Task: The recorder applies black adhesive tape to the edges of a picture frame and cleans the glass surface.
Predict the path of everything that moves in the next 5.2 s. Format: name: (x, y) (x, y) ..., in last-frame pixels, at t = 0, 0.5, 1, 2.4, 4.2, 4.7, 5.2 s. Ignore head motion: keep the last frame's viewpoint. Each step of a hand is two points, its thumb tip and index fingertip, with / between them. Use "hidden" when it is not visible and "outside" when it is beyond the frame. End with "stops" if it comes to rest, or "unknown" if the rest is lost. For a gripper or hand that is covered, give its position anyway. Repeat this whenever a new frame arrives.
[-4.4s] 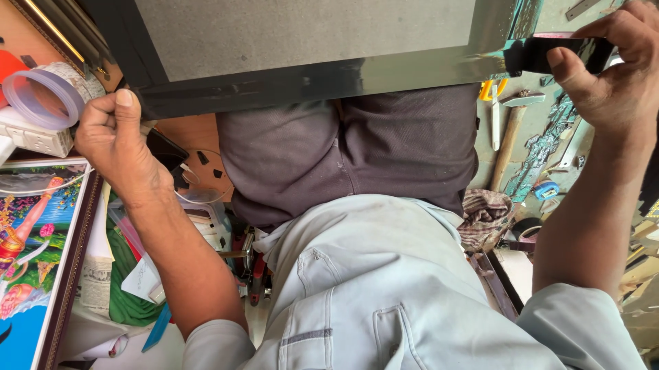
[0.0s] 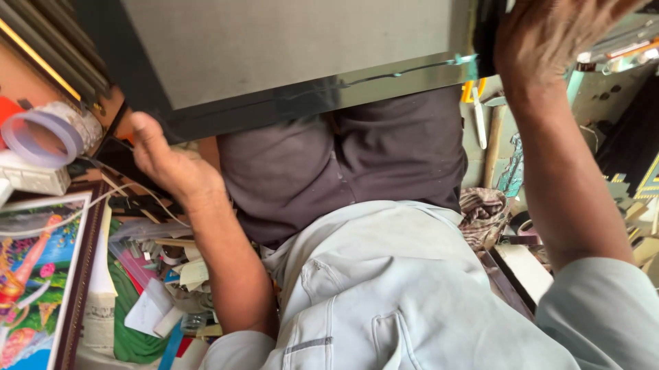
large black picture frame with grey backing: (299, 46) (281, 33) (292, 47) stops
wide black tape roll: hidden (526, 52) (527, 53) hidden (399, 102) (464, 61) (519, 27)
white utility knife: (480, 118) (480, 118) (535, 122) (529, 114) hidden hidden hidden
left hand: (133, 118)/(150, 94) (148, 116)/(134, 94) (623, 20)/(577, 26) unknown
right hand: outside (525, 111)/(528, 115) (543, 135)/(542, 133) (526, 125)/(567, 96) (415, 159)/(436, 119) unknown

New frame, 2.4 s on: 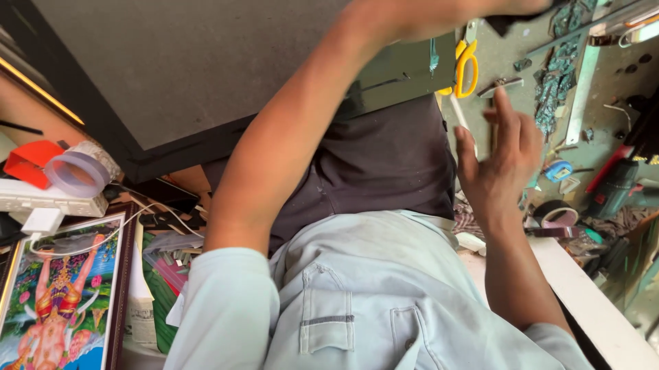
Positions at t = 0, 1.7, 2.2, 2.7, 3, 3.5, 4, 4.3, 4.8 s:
wide black tape roll: hidden (322, 118) (393, 66) (458, 20) (455, 25) (442, 44) (447, 44) (404, 55) (380, 66)
right hand: (462, 126)/(493, 94) (340, 173)/(345, 135) unknown

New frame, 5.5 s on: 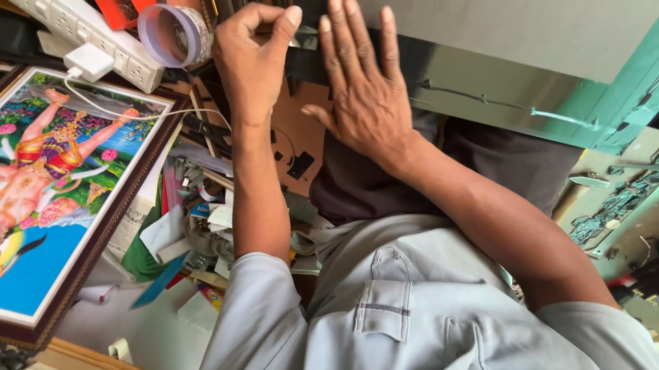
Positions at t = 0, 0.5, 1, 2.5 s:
large black picture frame with grey backing: (494, 46) (494, 46) (478, 46) (484, 2)
left hand: (293, 7)/(291, 19) (263, 2)/outside (227, 38)/(231, 22) (296, 24)/(300, 48)
right hand: (296, 108)/(328, 18) (278, 88)/(296, 12) (288, 79)/(282, 32) outside

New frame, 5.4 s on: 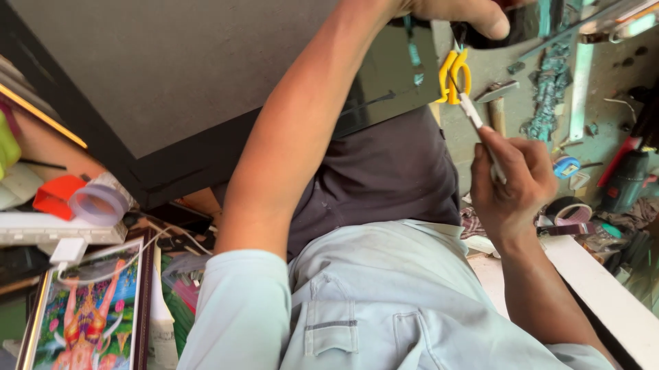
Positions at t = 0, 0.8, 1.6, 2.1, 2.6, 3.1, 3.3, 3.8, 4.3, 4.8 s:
large black picture frame with grey backing: (201, 67) (201, 67) (223, 69) (208, 65) (209, 54) (223, 32) stops
wide black tape roll: (505, 23) (517, 155) (597, 244) stops
white utility knife: (480, 128) hidden (488, 149) stops
checked cloth rag: (474, 221) (474, 221) (474, 221) (474, 221) (474, 221) (474, 221) (474, 221) (474, 221) (474, 221) (503, 214)
narrow maroon tape roll: (564, 229) (564, 229) (603, 227) (616, 226) (625, 233) stops
left hand: (491, 34)/(484, 22) (497, 189)/(515, 154) (431, 134)/(436, 85) (420, 124)/(424, 114) (419, 110)/(422, 115) (416, 142)/(438, 93) (387, 147)/(382, 91) (375, 143)/(365, 99) (314, 124)/(330, 87) (317, 162)/(297, 123)
right hand: (478, 147)/(481, 133) (540, 127)/(509, 101) (581, 228)/(592, 235) (583, 225)/(606, 234) (607, 224)/(648, 232) (612, 151)/(640, 136) (631, 140)/(641, 135) (640, 74)/outside (526, 163)/(536, 167) (501, 225)/(502, 212)

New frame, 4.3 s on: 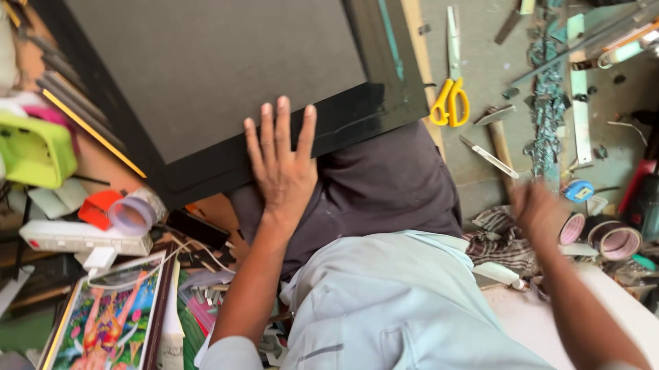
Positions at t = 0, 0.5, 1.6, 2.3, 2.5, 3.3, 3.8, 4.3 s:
large black picture frame with grey backing: (227, 67) (227, 67) (201, 99) (237, 52) (191, 47) (230, 85) (158, 65) (186, 87)
checked cloth rag: (499, 238) (481, 257) (125, 124) (278, 91) (209, 103) (468, 96) outside (176, 174)
left hand: (298, 140)/(309, 107) (300, 174)/(280, 137) (123, 192)/(139, 186) (101, 87)/(103, 92) (26, 44)/(55, 67) (66, 29)/(68, 49) (66, 145)/(4, 135) (78, 147)/(36, 144)
right hand: (518, 191)/(528, 195) (501, 256)/(503, 244) (304, 76)/(308, 79) outside/(357, 11) (323, 72)/(332, 76) outside outside (283, 158)/(275, 145)

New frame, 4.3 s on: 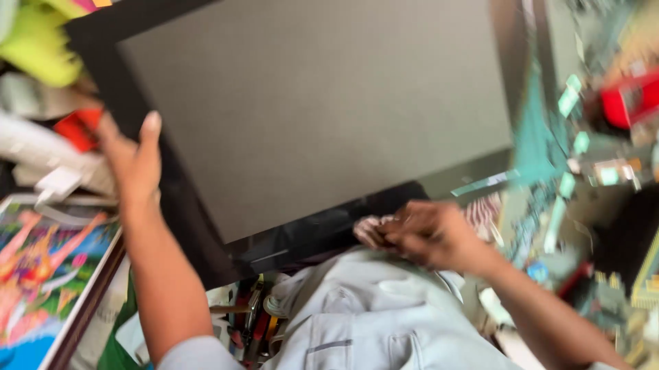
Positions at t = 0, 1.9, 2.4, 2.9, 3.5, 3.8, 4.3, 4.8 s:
large black picture frame with grey backing: (319, 108) (494, 199) (359, 149) (386, 110) (377, 131) (367, 124) (366, 113) (364, 101)
checked cloth rag: (396, 228) outside outside (609, 172) (503, 295) (529, 289) stops
left hand: (152, 117)/(102, 97) (109, 71)/(138, 71) unknown
right hand: (406, 213)/(401, 198) outside outside outside/(630, 136) (523, 278)/(514, 272) (577, 261)/(578, 263) (533, 264)/(512, 268) (517, 268)/(494, 264)

